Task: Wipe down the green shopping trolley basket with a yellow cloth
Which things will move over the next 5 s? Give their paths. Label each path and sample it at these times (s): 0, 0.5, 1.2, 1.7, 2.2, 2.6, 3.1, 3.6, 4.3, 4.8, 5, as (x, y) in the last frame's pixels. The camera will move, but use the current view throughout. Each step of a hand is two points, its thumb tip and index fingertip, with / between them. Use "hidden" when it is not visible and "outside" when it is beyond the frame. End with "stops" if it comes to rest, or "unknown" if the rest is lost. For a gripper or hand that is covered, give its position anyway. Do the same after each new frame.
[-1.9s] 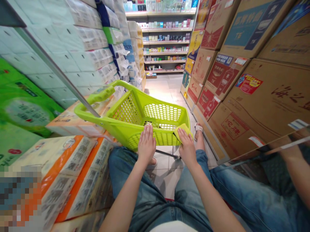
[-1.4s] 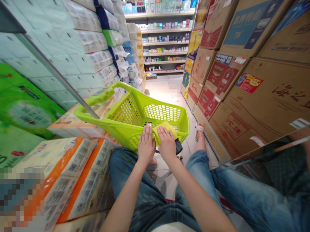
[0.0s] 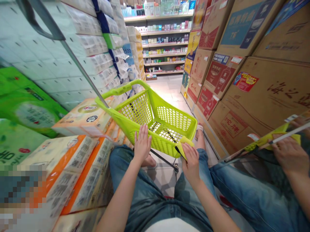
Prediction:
green shopping trolley: (151, 121) (154, 121) (162, 119) (162, 113) (159, 109) (161, 106) (162, 106) (160, 111) stops
yellow cloth: (185, 145) (188, 146) (198, 144) (180, 138) (159, 133) (161, 128) (171, 124) (185, 128) (184, 128) (160, 135) (168, 134)
left hand: (150, 137)/(148, 126) (152, 137)/(150, 126) (162, 134)/(161, 123) (156, 122)/(154, 113) (153, 129)/(151, 120) (156, 124)/(152, 116) (156, 122)/(152, 113) (153, 130)/(149, 120) (151, 137)/(153, 127) (153, 146)/(153, 134) (152, 147)/(152, 134)
right hand: (186, 157)/(181, 145) (189, 157)/(183, 145) (198, 154)/(194, 143) (180, 149)/(175, 137) (158, 144)/(152, 134) (161, 139)/(155, 129) (173, 133)/(166, 124) (189, 138)/(181, 128) (188, 139)/(179, 128) (161, 146)/(154, 135) (171, 146)/(162, 135)

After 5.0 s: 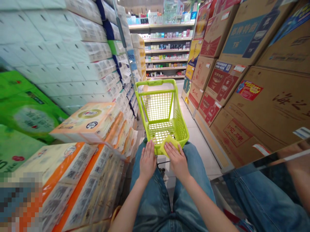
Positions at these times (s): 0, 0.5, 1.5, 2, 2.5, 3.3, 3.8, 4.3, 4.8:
yellow cloth: (170, 144) (163, 143) (174, 144) (161, 144) (189, 138) (187, 139) (172, 143) (163, 144) (189, 138)
right hand: (173, 156)/(164, 144) (166, 156)/(158, 143) (177, 156)/(168, 144) (162, 156)/(155, 144) (189, 150)/(183, 136) (187, 152)/(182, 137) (173, 155)/(165, 143) (166, 157)/(159, 144) (190, 151)/(184, 137)

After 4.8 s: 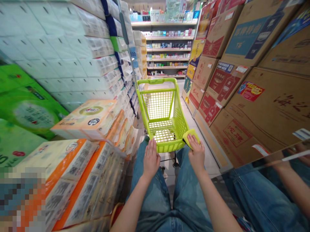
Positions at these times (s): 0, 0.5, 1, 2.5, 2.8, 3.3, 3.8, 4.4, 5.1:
yellow cloth: (191, 137) (165, 143) (178, 140) (187, 138) (163, 143) (187, 138) (173, 142) (162, 142) (171, 141)
right hand: (192, 150)/(186, 136) (168, 155)/(159, 144) (177, 153)/(172, 138) (186, 149)/(181, 135) (162, 154)/(156, 143) (186, 149)/(181, 135) (175, 153)/(166, 142) (163, 153)/(157, 142) (171, 152)/(164, 139)

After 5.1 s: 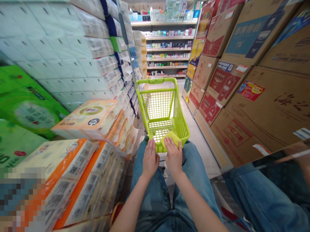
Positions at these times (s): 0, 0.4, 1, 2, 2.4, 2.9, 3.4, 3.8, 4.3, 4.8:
yellow cloth: (171, 140) (179, 140) (164, 142) (180, 140) (170, 141) (191, 137) (169, 142) (183, 138) (181, 140) (162, 142)
right hand: (170, 151)/(164, 139) (181, 151)/(173, 138) (166, 154)/(158, 143) (182, 151)/(174, 138) (170, 153)/(163, 141) (189, 148)/(183, 135) (171, 154)/(162, 142) (182, 150)/(176, 137) (182, 151)/(174, 139) (164, 154)/(157, 142)

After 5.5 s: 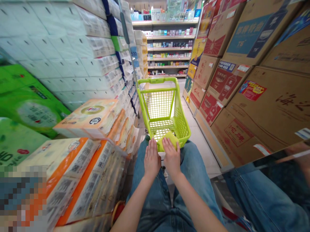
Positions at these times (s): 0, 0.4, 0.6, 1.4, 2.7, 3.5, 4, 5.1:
yellow cloth: (169, 140) (186, 138) (185, 137) (190, 136) (170, 141) (166, 141) (172, 140) (173, 141)
right hand: (169, 152)/(162, 139) (186, 150)/(179, 137) (184, 149)/(179, 135) (189, 149)/(185, 135) (172, 153)/(164, 141) (168, 153)/(160, 142) (172, 152)/(165, 139) (175, 153)/(166, 141)

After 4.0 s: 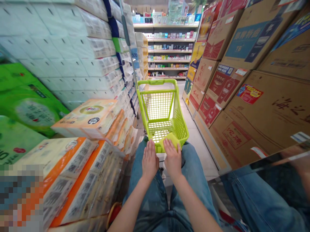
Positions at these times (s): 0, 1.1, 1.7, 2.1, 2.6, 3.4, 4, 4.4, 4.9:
yellow cloth: (170, 141) (171, 142) (162, 142) (185, 139) (163, 142) (161, 142) (180, 140) (169, 142) (164, 141)
right hand: (170, 153)/(164, 140) (173, 154)/(165, 142) (162, 154)/(156, 142) (185, 151)/(179, 138) (163, 154)/(156, 143) (162, 154)/(155, 143) (180, 151)/(174, 138) (172, 154)/(163, 143) (166, 153)/(159, 141)

